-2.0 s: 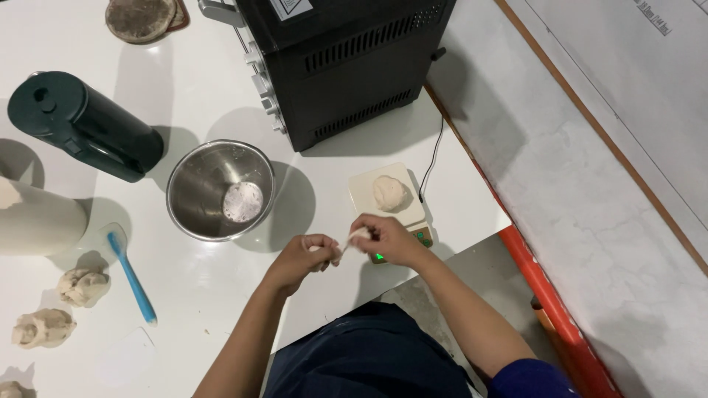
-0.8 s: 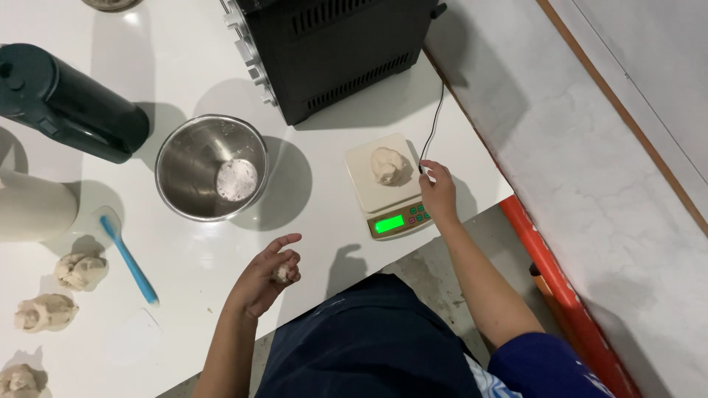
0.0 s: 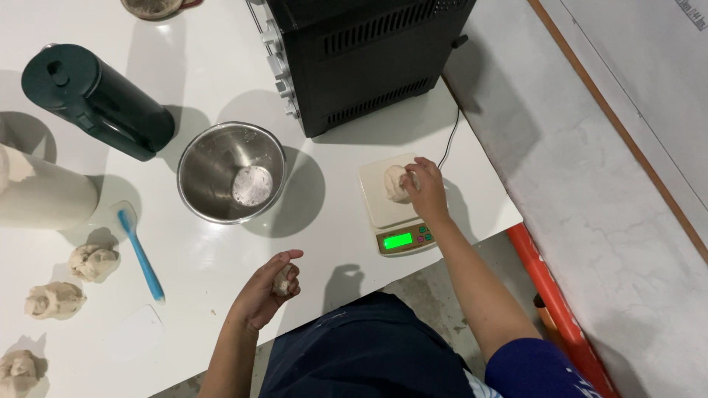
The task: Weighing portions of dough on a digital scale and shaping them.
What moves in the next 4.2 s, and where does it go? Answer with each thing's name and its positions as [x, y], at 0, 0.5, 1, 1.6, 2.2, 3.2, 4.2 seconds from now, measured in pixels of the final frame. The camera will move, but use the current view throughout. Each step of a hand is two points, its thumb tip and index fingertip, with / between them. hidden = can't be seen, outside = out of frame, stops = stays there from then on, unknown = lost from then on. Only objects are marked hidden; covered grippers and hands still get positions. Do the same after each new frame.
dough ball: [398, 184] [398, 184] [428, 169] [71, 280] [33, 273] stops
dough ball: hidden hidden outside outside outside [377, 176] [405, 181]
small scrap of dough: [284, 281] [275, 286] [238, 323] outside outside [222, 323] [342, 274]
left hand: [287, 253]/[301, 256] [277, 259]/[293, 259] [233, 297]/[248, 292] [124, 381]/[143, 368] outside [212, 323]/[229, 316] [337, 270]/[338, 269]
right hand: [404, 179]/[407, 169] [392, 172]/[404, 145] [426, 147]/[431, 142] [98, 281]/[99, 260] [14, 346]/outside [374, 189]/[394, 148] [346, 285]/[339, 267]

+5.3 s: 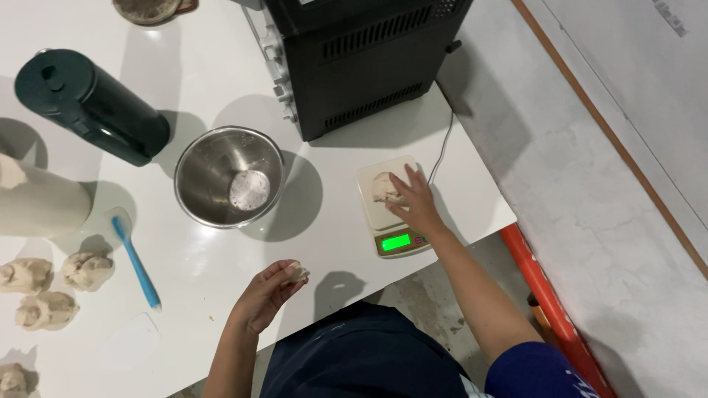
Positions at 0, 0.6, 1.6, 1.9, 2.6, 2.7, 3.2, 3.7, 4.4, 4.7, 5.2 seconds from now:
dough ball: [386, 187] [386, 187] [415, 187] [262, 271] outside outside outside outside hidden hidden hidden
dough ball: outside outside outside outside outside outside [1, 355] [384, 189] [390, 191] stops
small scrap of dough: [298, 273] [296, 273] [213, 345] [176, 359] outside outside outside [191, 320] [315, 280] [332, 288] [327, 288]
left hand: [293, 267]/[299, 265] [287, 265]/[293, 256] [192, 329]/[218, 320] [168, 365]/[181, 346] outside outside outside [178, 303]/[212, 309] [310, 281]/[316, 275] [324, 289]/[330, 276] [320, 286]/[324, 286]
right hand: [391, 201]/[393, 178] [503, 178]/[498, 174] [409, 192]/[417, 176] [262, 259]/[259, 246] outside outside [45, 297]/[41, 324] [391, 178]/[406, 168] [326, 291]/[316, 258] [330, 299]/[325, 285] [326, 300]/[321, 285]

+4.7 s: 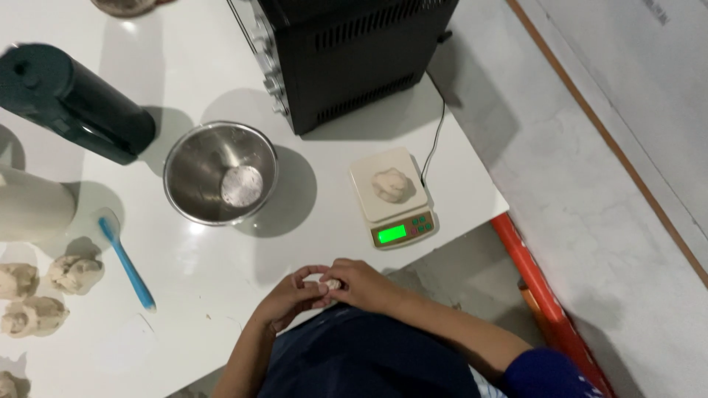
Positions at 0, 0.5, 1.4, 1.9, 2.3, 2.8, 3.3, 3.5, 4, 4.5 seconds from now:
small scrap of dough: [332, 284] [327, 285] [281, 269] [277, 275] [280, 270] [294, 281] [298, 281] [308, 289] [323, 280] [321, 273]
left hand: [324, 285]/[328, 272] [319, 283]/[323, 282] [274, 264]/[282, 268] [273, 271]/[281, 276] [273, 275]/[281, 267] [288, 282]/[296, 274] [290, 271]/[308, 267] [311, 268]/[321, 276] [318, 269]/[329, 283] [318, 273]/[322, 285]
right hand: [330, 295]/[324, 282] [327, 297]/[321, 283] [387, 191]/[384, 176] [388, 203]/[393, 151] [429, 186]/[432, 171] [388, 187]/[395, 166] [388, 172]/[390, 163] [368, 202]/[365, 199] [329, 286]/[329, 268] [336, 273]/[335, 266]

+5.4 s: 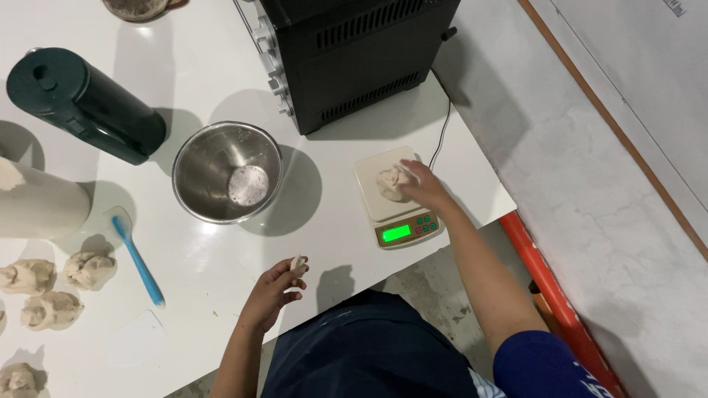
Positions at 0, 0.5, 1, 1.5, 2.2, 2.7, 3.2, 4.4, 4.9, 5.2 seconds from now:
dough ball: [394, 184] [394, 184] [394, 184] [394, 184] [394, 184] [394, 184] [394, 184] [394, 184] [403, 187] [435, 170]
small scrap of dough: [299, 263] [303, 262] [308, 266] [329, 272] [309, 257] [308, 267] [305, 265] [307, 267] [301, 292] [254, 331]
left hand: [299, 269]/[307, 263] [304, 264]/[312, 260] [309, 270]/[319, 264] [324, 270]/[333, 271] [310, 261]/[317, 260] [300, 261]/[314, 267] [297, 265]/[307, 266] [305, 278]/[311, 264] [287, 285]/[305, 286] [228, 325]/[259, 322]
right hand: [398, 191]/[398, 164] [455, 174]/[450, 170] [418, 174]/[414, 170] [335, 284]/[325, 267] [358, 251]/[357, 245] [391, 188]/[396, 170] [421, 193]/[437, 170] [441, 182]/[439, 176] [392, 200]/[399, 169] [419, 170]/[426, 162]

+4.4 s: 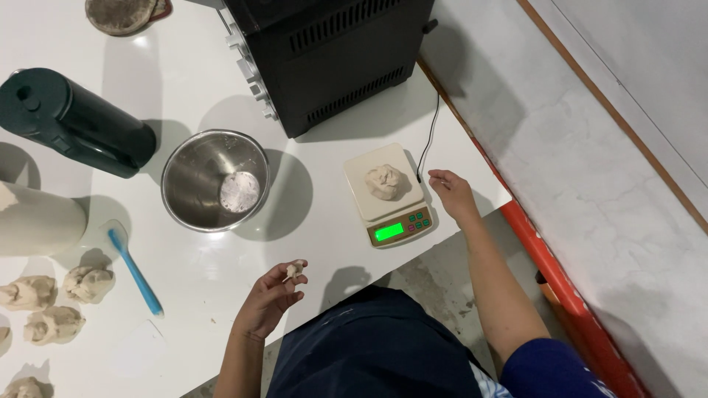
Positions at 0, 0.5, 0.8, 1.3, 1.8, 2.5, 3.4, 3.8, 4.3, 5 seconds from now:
dough ball: [386, 182] [389, 190] [421, 172] [181, 265] outside [3, 385] stops
small scrap of dough: [294, 270] [288, 295] [242, 335] [173, 381] outside [72, 397] [53, 363] [87, 349] hidden hidden
left hand: [292, 281]/[299, 266] [273, 289]/[293, 289] [216, 330]/[247, 326] [159, 383]/[176, 370] outside outside/[81, 389] [44, 369]/[50, 358] [87, 353]/[97, 345] [74, 321]/[74, 314] [127, 318]/[109, 306]
right hand: [431, 181]/[429, 175] [381, 201]/[388, 169] [408, 169]/[416, 161] [168, 242]/[162, 253] outside [47, 352]/[48, 344] [43, 357]/[35, 341] [68, 360]/[78, 350] [117, 260]/[121, 249] [155, 266]/[154, 257]

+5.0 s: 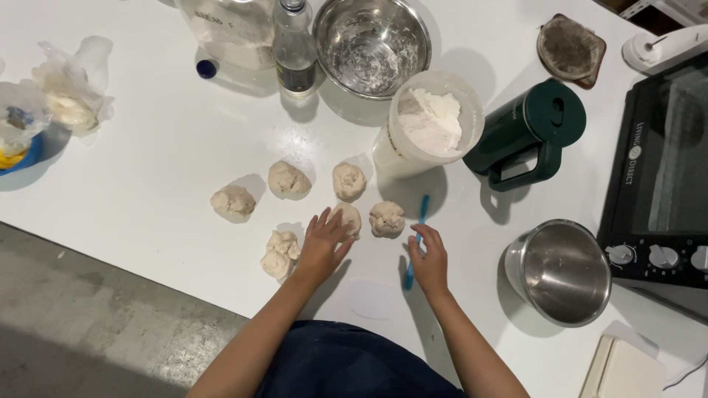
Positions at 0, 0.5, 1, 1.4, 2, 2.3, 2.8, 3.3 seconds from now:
dough ball: [232, 202] [232, 202] [232, 202] [232, 202] [227, 169] [252, 121] [339, 134] [339, 134]
lumpy dough portion: [280, 253] [292, 250] [294, 252] [277, 272] [245, 231] [253, 266] [269, 278] [260, 241]
blue spatula: [416, 241] [435, 231] stops
left hand: [349, 247]/[348, 225] [291, 259]/[283, 232] [282, 226]/[278, 215] [265, 259]/[261, 245] [238, 172]/[208, 148] [263, 126]/[241, 110] [262, 178]/[256, 157] [254, 221]/[259, 238]
right hand: [408, 239]/[409, 229] [432, 253]/[432, 244] [293, 237]/[290, 225] [275, 256]/[273, 249] [245, 224]/[250, 205] [247, 275]/[245, 246] [281, 252]/[290, 243] [248, 214]/[270, 219]

